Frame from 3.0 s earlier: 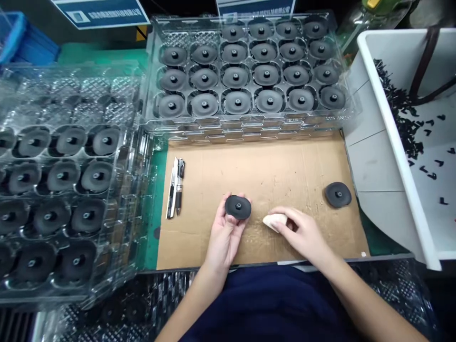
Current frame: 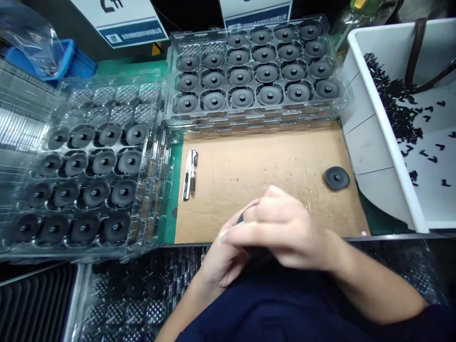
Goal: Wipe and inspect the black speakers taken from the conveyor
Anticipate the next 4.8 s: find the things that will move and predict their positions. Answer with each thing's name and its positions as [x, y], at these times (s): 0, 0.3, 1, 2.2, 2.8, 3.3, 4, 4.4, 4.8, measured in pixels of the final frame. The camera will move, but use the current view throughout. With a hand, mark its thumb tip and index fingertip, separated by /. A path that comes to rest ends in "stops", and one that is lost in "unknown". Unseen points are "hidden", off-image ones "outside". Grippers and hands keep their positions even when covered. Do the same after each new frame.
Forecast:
black oval speaker: [251, 233] [253, 230] [260, 223] [239, 215] [241, 212] [234, 204] [243, 207] [247, 217] [250, 215]
white wedge sponge: hidden hidden [286, 204] [270, 213] [260, 213] [276, 218] [246, 227] [225, 233] [243, 191]
right hand: [260, 229]/[234, 229] [261, 217]/[240, 217] [290, 209]/[280, 204] [275, 205]/[266, 201] [264, 211]/[248, 208] [282, 219]/[271, 207] [250, 232]/[229, 219] [251, 237]/[226, 234] [252, 194]/[239, 190]

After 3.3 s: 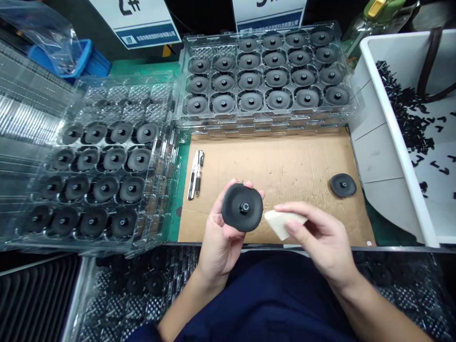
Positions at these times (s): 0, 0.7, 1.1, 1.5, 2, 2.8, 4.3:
black oval speaker: [242, 207] [250, 211] [253, 220] [256, 218] [256, 213] [261, 218] [248, 216]
white wedge sponge: [283, 223] [253, 230] [234, 235] [250, 194] [286, 192] [278, 210] [244, 224]
left hand: [242, 232]/[236, 187] [248, 228]/[247, 194] [253, 222]/[257, 199] [247, 223]/[257, 204] [237, 214]/[255, 195] [253, 219]/[252, 195] [243, 221]/[241, 193]
right hand: [288, 224]/[278, 212] [258, 236]/[237, 222] [259, 241]/[234, 237] [260, 198]/[246, 193] [287, 196]/[282, 184] [287, 215]/[273, 204] [267, 236]/[247, 219]

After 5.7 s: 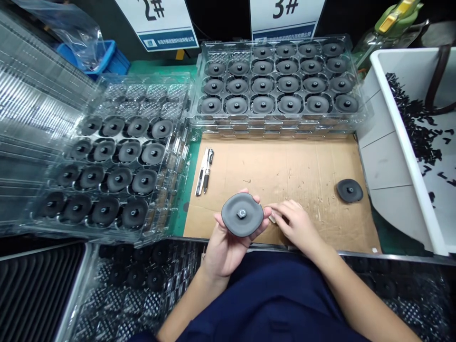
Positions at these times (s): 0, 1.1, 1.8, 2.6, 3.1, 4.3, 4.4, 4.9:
black oval speaker: [242, 214] [251, 218] [256, 214] [263, 217] [266, 225] [265, 202] [265, 203] [264, 188]
white wedge sponge: [273, 219] [261, 227] [298, 216] [276, 207] [261, 203] [292, 193] stops
left hand: [220, 211]/[244, 194] [245, 220]/[246, 196] [245, 216]/[254, 193] [257, 219]/[258, 197] [259, 219]/[266, 206] [276, 223]/[248, 177] [277, 224]/[248, 177] [270, 200]/[262, 176]
right hand: [273, 213]/[267, 208] [276, 230]/[260, 222] [298, 219]/[288, 205] [280, 218]/[264, 208] [273, 203]/[259, 199] unknown

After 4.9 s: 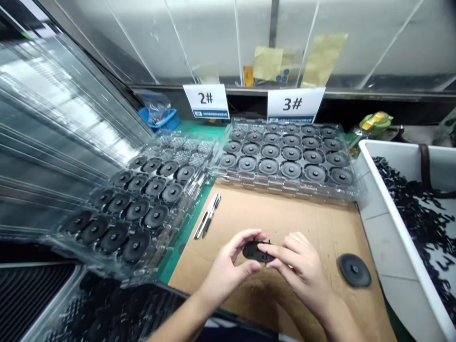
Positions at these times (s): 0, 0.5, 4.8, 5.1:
black oval speaker: [258, 251] [227, 179] [259, 126] [259, 126]
left hand: [261, 266]/[259, 236] [224, 171]/[226, 173] [319, 301]/[333, 298] [281, 303]/[308, 301]
right hand: [270, 262]/[259, 251] [260, 200]/[258, 216] unknown

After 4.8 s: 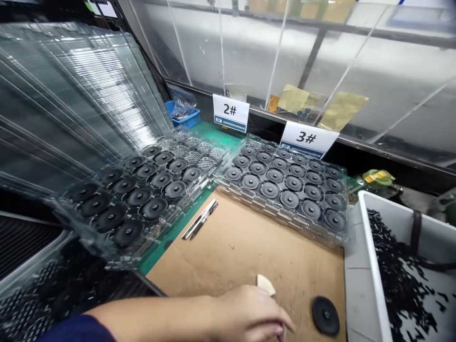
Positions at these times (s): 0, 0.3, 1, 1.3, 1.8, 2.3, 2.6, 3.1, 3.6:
white wedge sponge: [266, 285] [266, 285] [258, 290] [276, 296] [261, 287] outside [264, 303] [279, 316] hidden
black oval speaker: hidden outside [233, 318] [249, 295] [262, 294] [260, 291] [264, 302] [263, 313] [254, 330]
left hand: [287, 339]/[301, 340] [253, 331]/[277, 336] [220, 322]/[241, 287] [242, 297]/[252, 267] [261, 313]/[265, 275] [260, 301]/[264, 262] [262, 313]/[266, 272] [262, 334]/[265, 278] [262, 328]/[266, 300]

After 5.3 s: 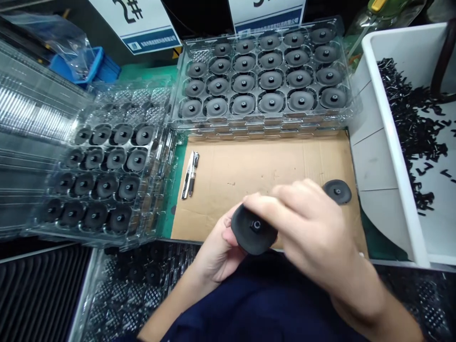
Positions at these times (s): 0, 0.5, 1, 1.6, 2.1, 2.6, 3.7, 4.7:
white wedge sponge: hidden hidden [252, 218] [275, 212] [261, 222] [292, 199] [222, 233] hidden
black oval speaker: [254, 227] [243, 229] [238, 223] [232, 216] [227, 214] [239, 211] [247, 223] [240, 234]
left hand: [234, 231]/[261, 200] [218, 241]/[247, 200] [227, 241]/[235, 196] [232, 247]/[220, 192] [244, 232]/[218, 193] [233, 238]/[233, 187] [241, 228]/[254, 218] [222, 226]/[247, 220]
right hand: [268, 213]/[247, 209] [274, 210]/[263, 212] [274, 226]/[249, 218] [275, 211]/[266, 201] [258, 221]/[246, 211] [288, 211]/[281, 191] [247, 230]/[225, 224] [245, 224]/[226, 218]

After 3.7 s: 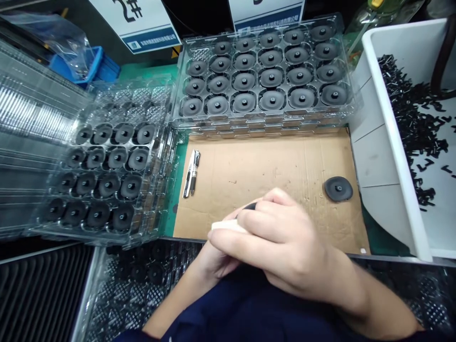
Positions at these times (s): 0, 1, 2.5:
black oval speaker: [251, 219] [244, 229] [245, 216]
left hand: [244, 223]/[258, 213] [226, 221]/[251, 216] [240, 219]/[243, 192]
right hand: [251, 224]/[229, 218] [249, 219]/[230, 213] [259, 214]/[243, 206]

